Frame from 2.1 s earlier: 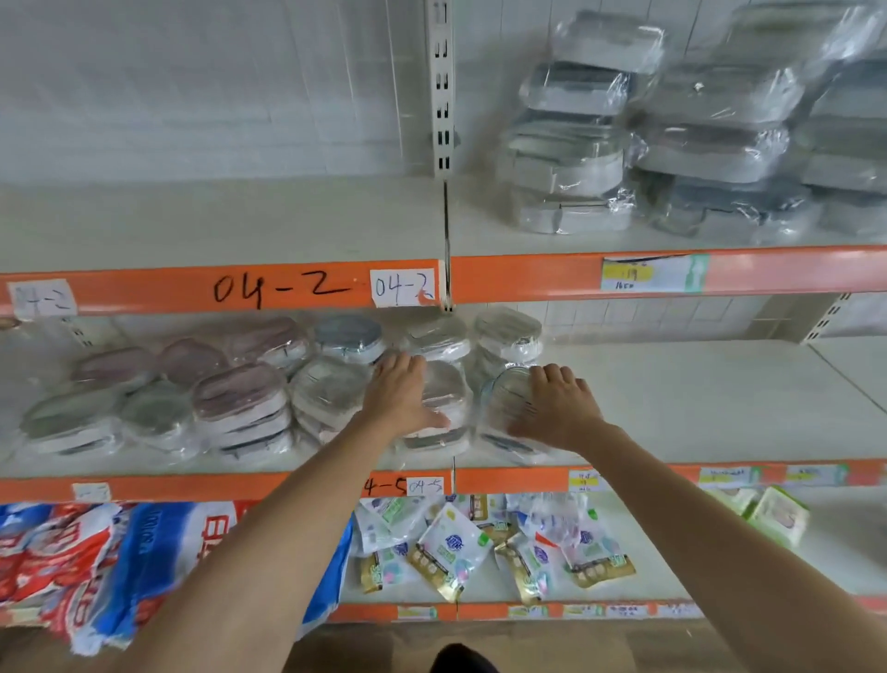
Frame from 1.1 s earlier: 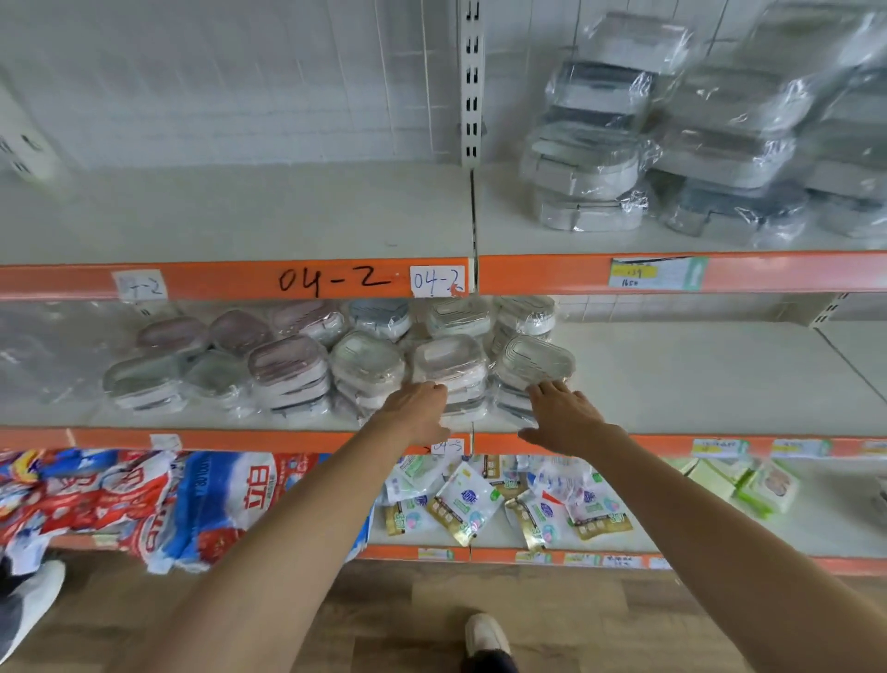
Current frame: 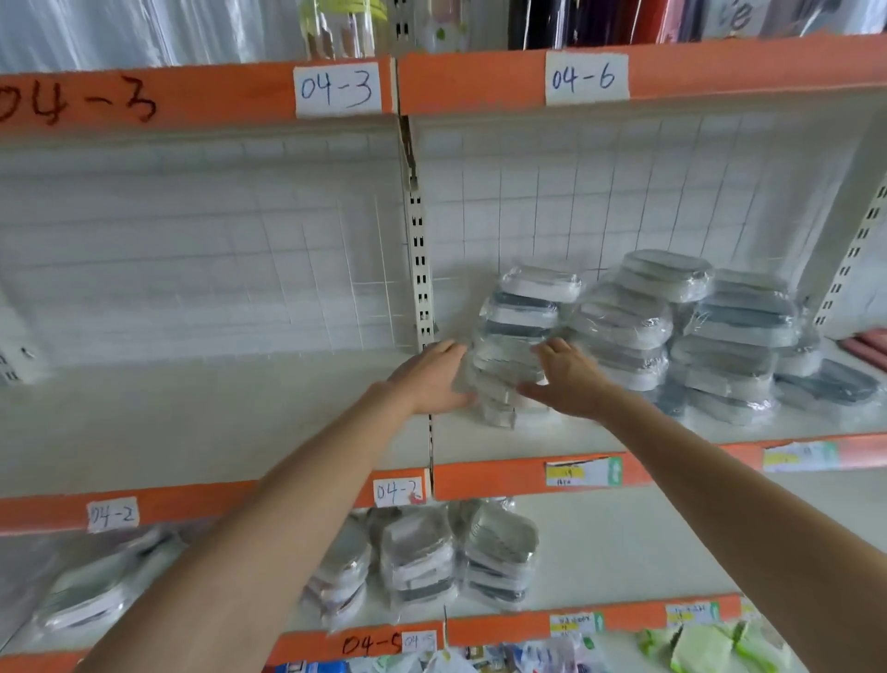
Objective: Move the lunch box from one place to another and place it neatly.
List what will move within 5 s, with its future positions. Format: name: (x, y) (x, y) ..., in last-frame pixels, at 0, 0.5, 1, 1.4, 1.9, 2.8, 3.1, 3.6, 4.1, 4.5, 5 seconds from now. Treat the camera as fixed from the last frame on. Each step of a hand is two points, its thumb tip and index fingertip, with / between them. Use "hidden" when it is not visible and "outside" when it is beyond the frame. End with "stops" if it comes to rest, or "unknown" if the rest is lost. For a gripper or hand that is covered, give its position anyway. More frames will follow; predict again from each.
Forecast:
wrapped gray-green lunch box: (507, 364) (517, 376) (416, 398) (410, 411) (398, 413) (516, 637) outside (607, 582) (561, 515) stops
wrapped pale green lunch box: (510, 407) (510, 407) (510, 390) (506, 409) (502, 409) (682, 601) outside (675, 576) (614, 517) (621, 518) (630, 520)
left hand: (484, 397)/(469, 341) (518, 406)/(518, 335) (443, 428)/(412, 371) (437, 442)/(398, 374) (434, 438)/(385, 387) outside/(489, 578) outside/(581, 652) (644, 619)/(587, 562) (585, 532)/(548, 490) (595, 539)/(572, 505) (609, 647)/(584, 638)
right hand: (512, 383)/(530, 346) (562, 365)/(552, 347) (495, 409)/(517, 360) (487, 441)/(522, 377) (485, 437)/(515, 384) (679, 667)/(680, 539) outside/(757, 640) (666, 607)/(678, 547) (605, 538)/(625, 501) (617, 541)/(628, 500) (670, 639)/(656, 607)

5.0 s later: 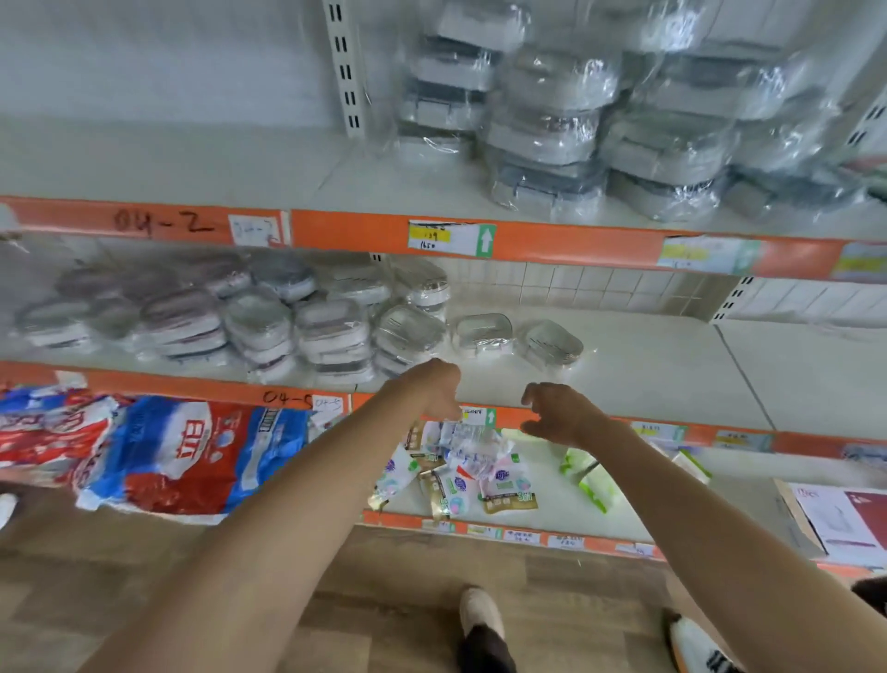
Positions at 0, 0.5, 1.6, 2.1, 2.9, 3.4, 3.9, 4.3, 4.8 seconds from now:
wrapped pale pink lunch box: (475, 22) (475, 22) (486, 26) (492, 34) (376, 90) (373, 167) (407, 358) (474, 397) (488, 362)
wrapped pale pink lunch box: (559, 78) (559, 78) (551, 78) (550, 76) (532, 64) (515, 121) (538, 348) (558, 390) (544, 362)
left hand: (453, 412)/(435, 403) (360, 295)/(338, 295) (509, 41)/outside (500, 63)/outside (410, 123)/(353, 48) (408, 213)/(357, 124) (437, 425)/(397, 330) (491, 425)/(460, 373) (502, 384)/(483, 337)
right hand: (520, 421)/(523, 399) (496, 317)/(500, 278) (530, 86)/(562, 49) (527, 90)/(564, 46) (515, 88)/(548, 28) (492, 169)/(526, 90) (524, 390)/(549, 314) (545, 411)/(564, 369) (534, 380)/(551, 347)

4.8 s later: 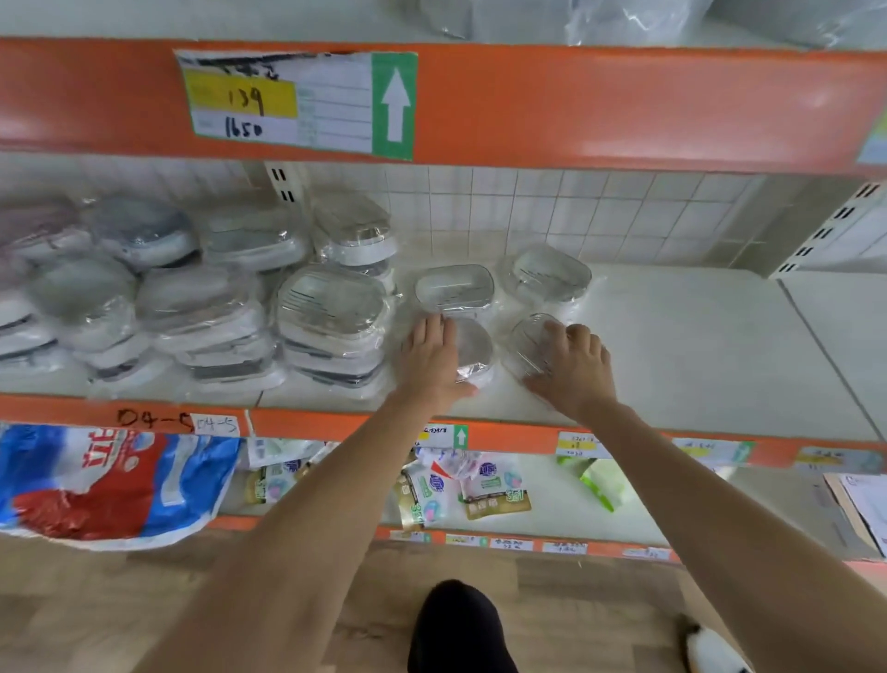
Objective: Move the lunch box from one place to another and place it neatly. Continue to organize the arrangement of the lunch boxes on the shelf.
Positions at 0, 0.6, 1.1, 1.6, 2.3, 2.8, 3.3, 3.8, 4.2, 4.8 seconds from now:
wrapped pale pink lunch box: outside outside outside outside outside outside outside outside outside (780, 663)
left hand: (479, 384)/(450, 314) (432, 451)/(434, 434) (135, 452)/(167, 444) outside outside outside outside outside outside outside/(99, 415)
right hand: (526, 376)/(551, 325) (520, 435)/(537, 388) (548, 549)/(552, 426) outside outside outside outside outside outside outside/(784, 409)

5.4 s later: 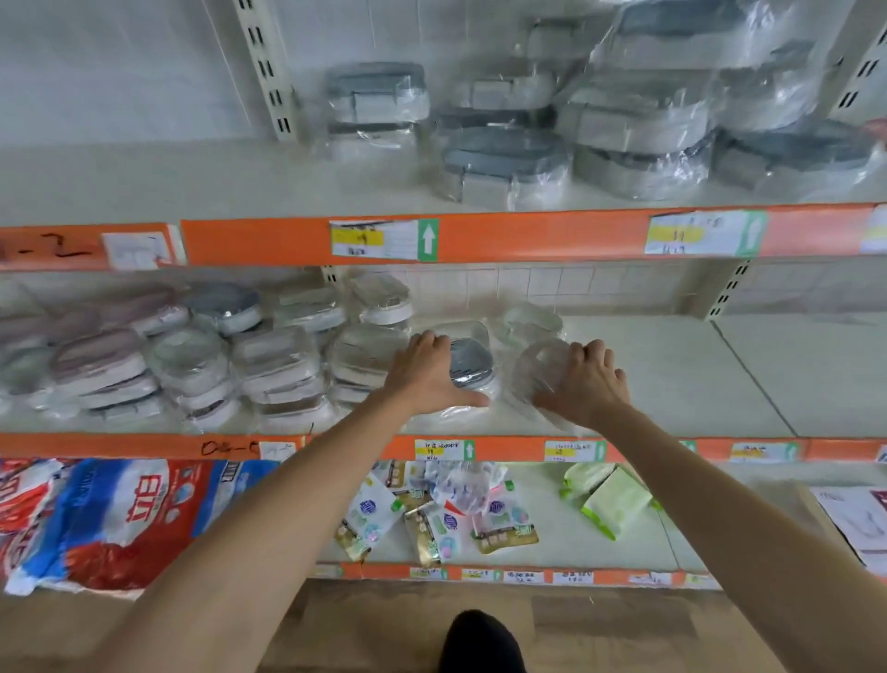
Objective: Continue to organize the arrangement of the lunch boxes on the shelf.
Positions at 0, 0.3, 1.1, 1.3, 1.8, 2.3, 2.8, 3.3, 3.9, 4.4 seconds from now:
wrapped blue-lidded lunch box: (460, 366) (482, 327) (462, 327) stops
wrapped pale pink lunch box: (550, 373) (551, 319) (530, 318) stops
wrapped blue-lidded lunch box: (506, 167) (506, 167) (506, 167) (506, 167) (506, 167) (506, 167) (491, 169) (490, 161) (481, 162) (473, 156)
left hand: (491, 403)/(448, 344) (504, 352)/(470, 310) (480, 344)/(470, 320) (467, 370)/(468, 359) (433, 423)/(425, 417) (381, 224)/(381, 207) (381, 121)/(366, 109) (409, 112)/(377, 53) (407, 119)/(366, 65) (397, 124)/(349, 58)
right hand: (526, 389)/(569, 354) (530, 339)/(567, 305) (514, 336)/(521, 312) (505, 372)/(505, 358) (509, 405)/(500, 382) (496, 205)/(490, 157) (456, 204)/(488, 127) (455, 195)/(485, 123) (442, 188)/(479, 123) (434, 184)/(484, 121)

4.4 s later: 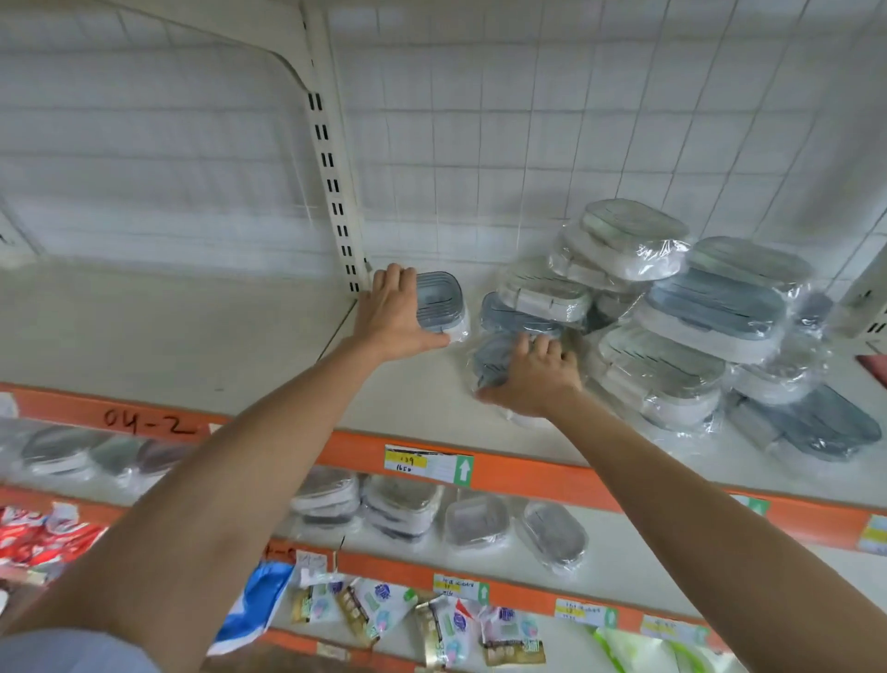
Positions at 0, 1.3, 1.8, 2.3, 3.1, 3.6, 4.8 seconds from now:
wrapped blue-lidded lunch box: (427, 305) (342, 648) (451, 647) (492, 511) (478, 512) stops
wrapped blue-lidded lunch box: (510, 368) (528, 658) (559, 653) (556, 516) (555, 527) stops
left hand: (449, 336)/(415, 276) outside/(317, 589) outside/(436, 598) (514, 542)/(474, 483) (499, 572)/(487, 539) (421, 671)/(408, 660) (564, 286)/(562, 257)
right hand: (474, 392)/(523, 330) outside/(542, 578) outside/(571, 598) (539, 540)/(569, 494) (546, 563)/(564, 528) outside/(540, 648) (647, 276)/(661, 234)

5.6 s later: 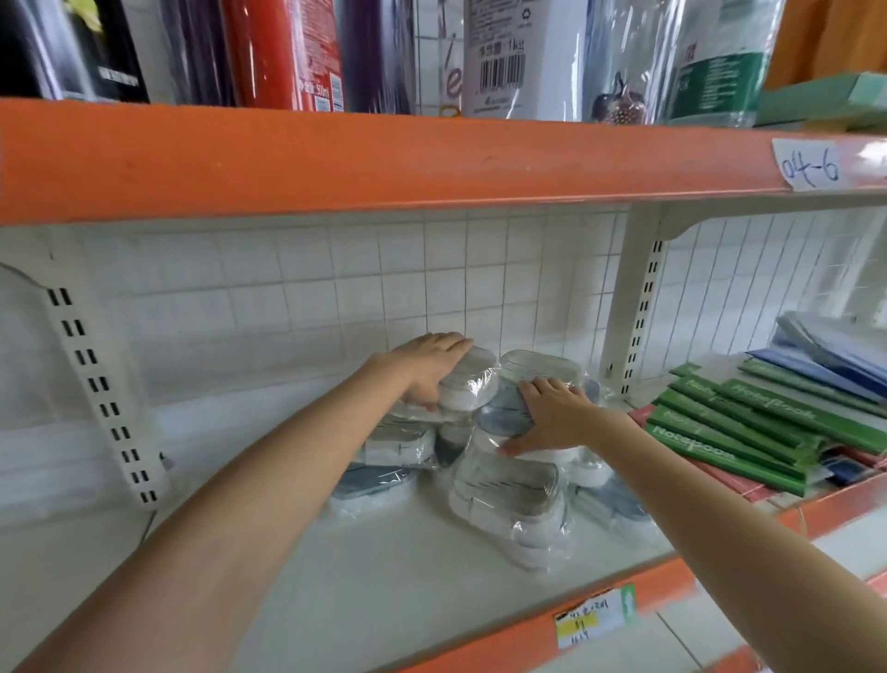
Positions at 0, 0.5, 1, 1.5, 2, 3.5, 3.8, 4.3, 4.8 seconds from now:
wrapped pale green lunch box: (455, 377) (426, 393) (341, 495) outside outside (386, 666) outside stops
wrapped blue-lidded lunch box: (524, 420) (517, 417) (475, 467) outside outside (466, 637) outside stops
left hand: (439, 412)/(468, 330) (445, 430)/(398, 367) (380, 538)/(306, 461) outside outside outside/(377, 665) outside outside (286, 629)/(275, 586)
right hand: (494, 450)/(516, 383) (487, 447)/(519, 385) (440, 508)/(469, 414) outside outside (431, 665)/(433, 627) outside outside (405, 590)/(390, 531)

